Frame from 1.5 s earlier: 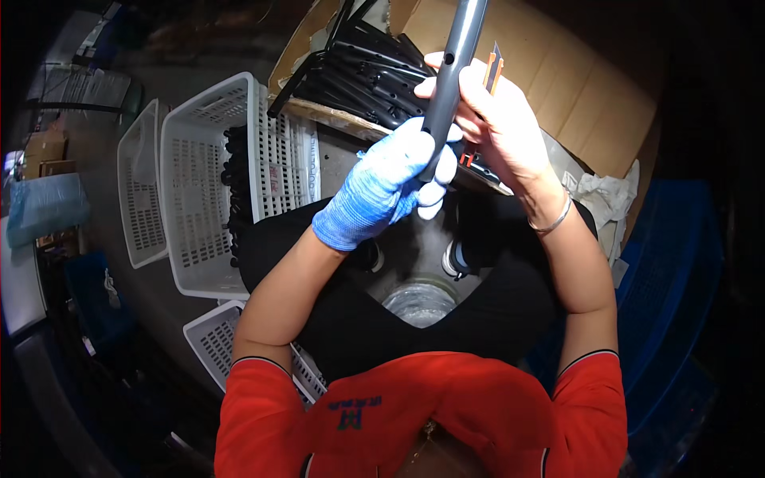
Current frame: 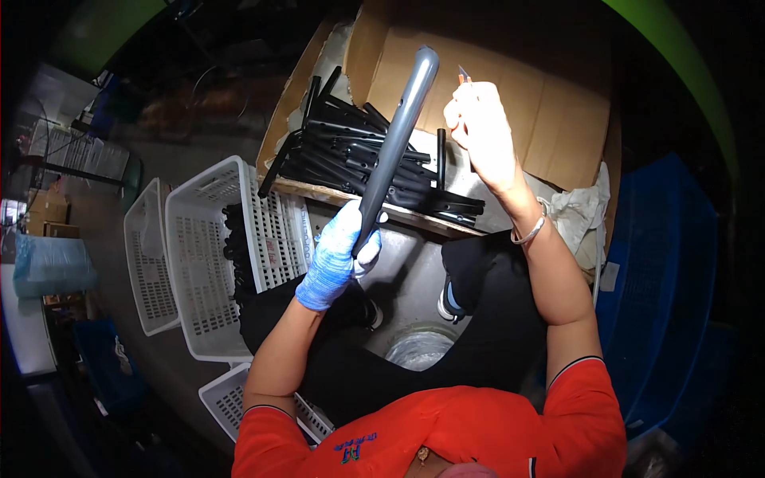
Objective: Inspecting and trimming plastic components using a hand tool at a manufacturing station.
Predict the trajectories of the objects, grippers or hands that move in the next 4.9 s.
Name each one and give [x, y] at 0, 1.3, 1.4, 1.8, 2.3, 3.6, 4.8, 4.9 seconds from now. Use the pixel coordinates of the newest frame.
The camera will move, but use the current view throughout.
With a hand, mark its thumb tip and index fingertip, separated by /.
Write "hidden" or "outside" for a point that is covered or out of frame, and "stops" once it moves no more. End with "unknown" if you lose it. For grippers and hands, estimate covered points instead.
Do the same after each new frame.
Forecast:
black bent plastic tube: [393, 146] [398, 146] [399, 146] [392, 150] [379, 152] [371, 146] [358, 139] [357, 138]
orange utility knife: [466, 86] [454, 97] [449, 98] [432, 114] [402, 144] [381, 178] [364, 232] [363, 232]
left hand: [355, 207]/[382, 217] [356, 206]/[377, 220] [359, 207]/[379, 221] [351, 206]/[376, 219] [355, 204]/[372, 215] [369, 233]/[369, 215] [366, 231]/[356, 198] [366, 231]/[355, 198]
right hand: [456, 95]/[448, 102] [457, 97]/[452, 97] [455, 101]/[447, 100] [436, 118]/[431, 116] [409, 146]/[408, 148] [381, 184]/[382, 176] [363, 230]/[375, 228] [363, 232]/[375, 230]

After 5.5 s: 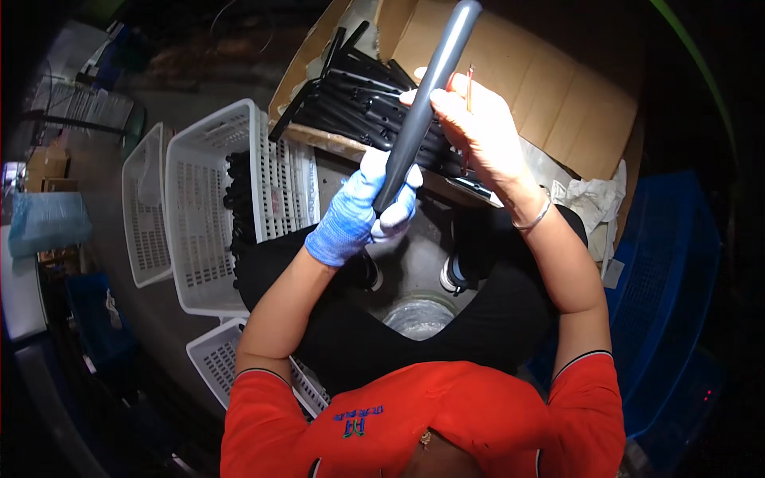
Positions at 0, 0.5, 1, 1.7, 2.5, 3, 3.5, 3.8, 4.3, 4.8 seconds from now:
black bent plastic tube: [423, 108] [444, 94] [442, 108] [438, 109] [439, 111] [426, 107] [425, 94] [420, 98] [402, 101] [384, 96]
orange utility knife: [469, 96] [496, 91] [508, 55] [505, 58] [497, 63] [461, 92] [441, 111] [433, 118] [410, 146] [386, 186]
left hand: [382, 154]/[416, 180] [406, 162]/[417, 160] [402, 160]/[424, 178] [396, 161]/[419, 178] [393, 157]/[417, 182] [388, 154]/[412, 175] [381, 149]/[409, 169] [379, 145]/[408, 168] [376, 145]/[401, 157] [377, 152]/[387, 148]
right hand: [433, 98]/[429, 87] [463, 73]/[463, 69] [509, 58]/[498, 68] [514, 63]/[512, 64] [502, 68]/[503, 81] [470, 92]/[471, 103] [447, 113]/[440, 107] [439, 122]/[433, 114] [413, 151]/[421, 153] [390, 186]/[395, 184]

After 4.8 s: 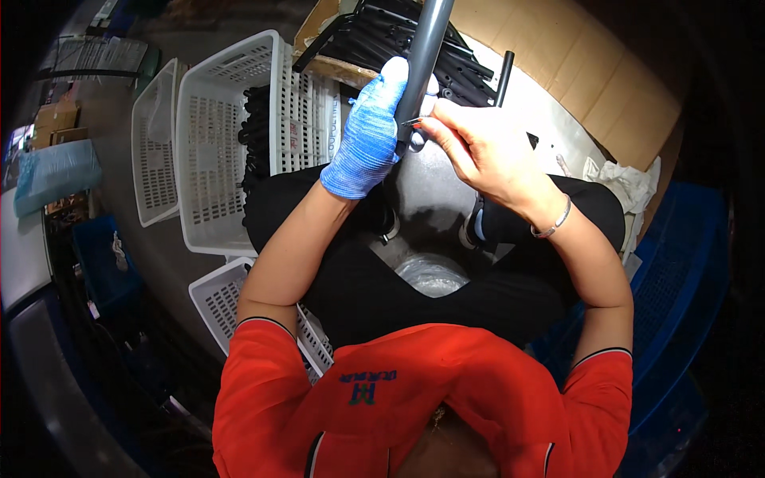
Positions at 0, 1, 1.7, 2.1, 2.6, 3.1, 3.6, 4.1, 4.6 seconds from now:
black bent plastic tube: [432, 26] [473, 43] [447, 16] [403, 7] [428, 10] [433, 16] stops
orange utility knife: [423, 124] [514, 50] [534, 43] [507, 79] [474, 67] [456, 78] [457, 80] [454, 83] [452, 84]
left hand: [418, 85]/[428, 83] [426, 83]/[453, 108] [451, 94]/[453, 84] [426, 73]/[425, 58] [441, 83]/[442, 69] [446, 89]/[442, 75] [450, 91]/[440, 72] [445, 86]/[436, 77] [445, 102]/[445, 80]
right hand: [429, 125]/[434, 124] [468, 53]/[483, 48] [505, 32]/[496, 24] [475, 74]/[499, 90] [482, 76]/[472, 56] [465, 87]/[460, 65] [465, 92]/[464, 72] [459, 98]/[461, 77] [460, 102]/[464, 78]

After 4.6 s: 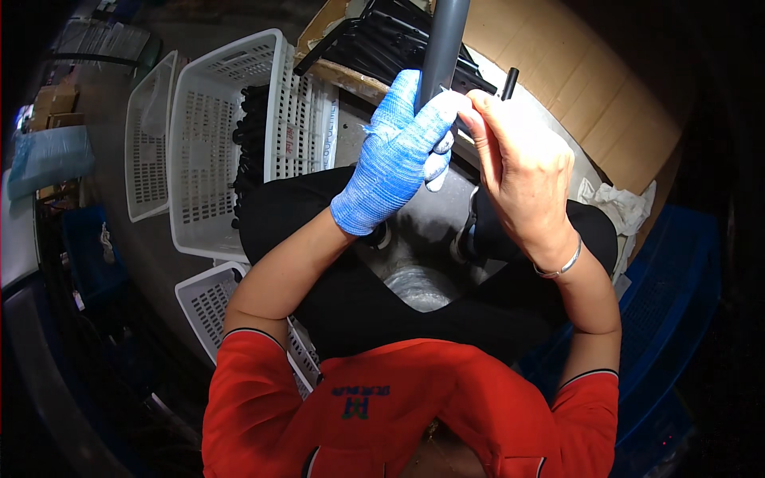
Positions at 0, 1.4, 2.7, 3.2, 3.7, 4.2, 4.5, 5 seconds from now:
black bent plastic tube: [446, 33] [516, 80] [421, 200] [416, 204] [416, 204] [414, 200] [416, 198] [460, 103]
orange utility knife: [463, 104] [595, 72] [478, 102] [482, 105] [482, 103] [488, 71] [503, 87] [524, 124]
left hand: [455, 123]/[456, 99] [478, 159]/[470, 128] [474, 107]/[461, 97] [468, 115]/[459, 95] [473, 121]/[469, 92] [466, 106]/[453, 94] [465, 111]/[454, 94] [457, 127]/[455, 84]
right hand: [469, 123]/[475, 99] [566, 38]/[574, 15] [485, 112]/[490, 98] [486, 119]/[495, 100] [484, 117]/[492, 98] [475, 91]/[479, 93] [458, 100]/[465, 98] [487, 109]/[466, 84]

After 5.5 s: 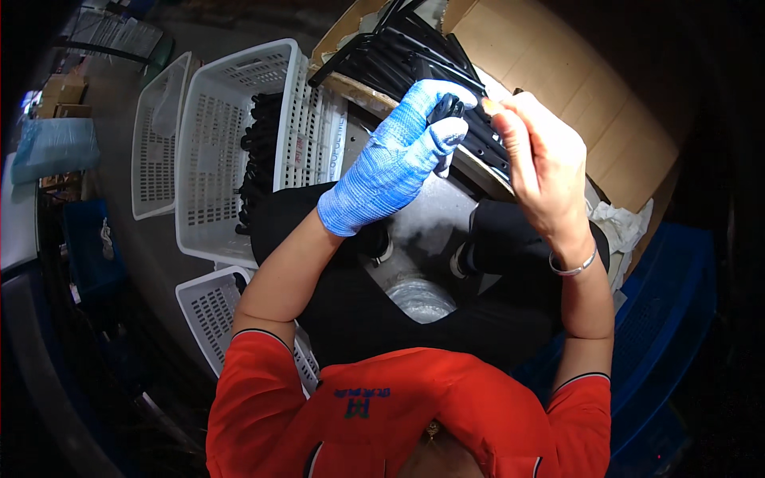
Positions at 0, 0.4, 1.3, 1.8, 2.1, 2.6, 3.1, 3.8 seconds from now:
black bent plastic tube: [440, 108] [441, 109] [438, 109] [435, 110] [437, 108] [471, 130] [441, 108] [400, 77]
orange utility knife: [491, 108] [480, 124] [480, 125] [481, 126] [488, 112] [524, 98] [526, 135] [499, 132]
left hand: [467, 127]/[473, 107] [464, 139]/[476, 113] [444, 139]/[489, 125] [448, 143]/[481, 122] [466, 138]/[462, 118] [421, 93]/[449, 80] [363, 57]/[388, 38] [369, 56]/[384, 42]
right hand: [496, 118]/[495, 111] [481, 133]/[489, 120] [479, 138]/[491, 125] [475, 140]/[489, 127] [478, 127]/[490, 125] [493, 102]/[488, 100] [491, 152]/[484, 134] [456, 143]/[458, 115]

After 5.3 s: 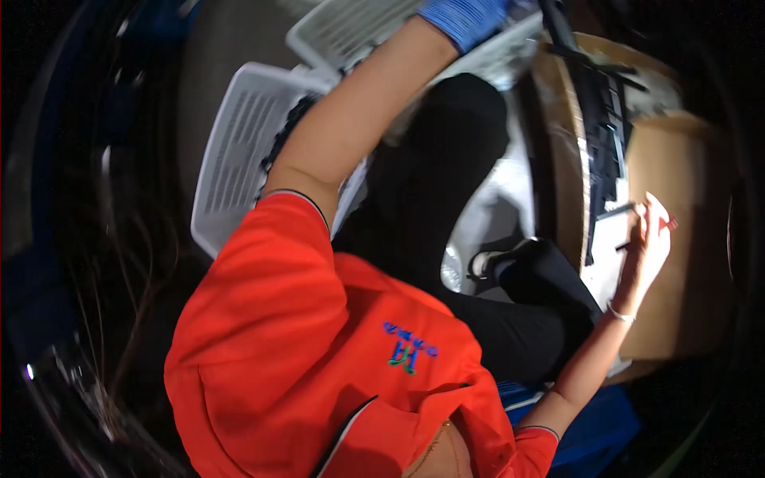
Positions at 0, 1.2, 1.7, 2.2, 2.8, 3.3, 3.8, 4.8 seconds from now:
orange utility knife: [663, 223] [649, 283] [590, 236] [659, 248] [666, 227] [667, 249] [669, 240] [670, 222]
black bent plastic tube: hidden hidden [574, 245] [659, 216] [672, 193] [665, 232] [662, 220] [673, 190]
left hand: outside [248, 190]/[248, 189] [317, 48]/[322, 43] [593, 119]/[598, 124] [641, 215]/[640, 215] [621, 263]/[619, 257] [625, 248]/[629, 230] [635, 223]/[637, 206]
right hand: [650, 211]/[649, 201] [641, 264]/[641, 262] [580, 236]/[586, 224] [654, 226]/[650, 219] [676, 207]/[671, 185] [686, 237]/[684, 213] [687, 226]/[684, 202] [667, 197]/[666, 179]

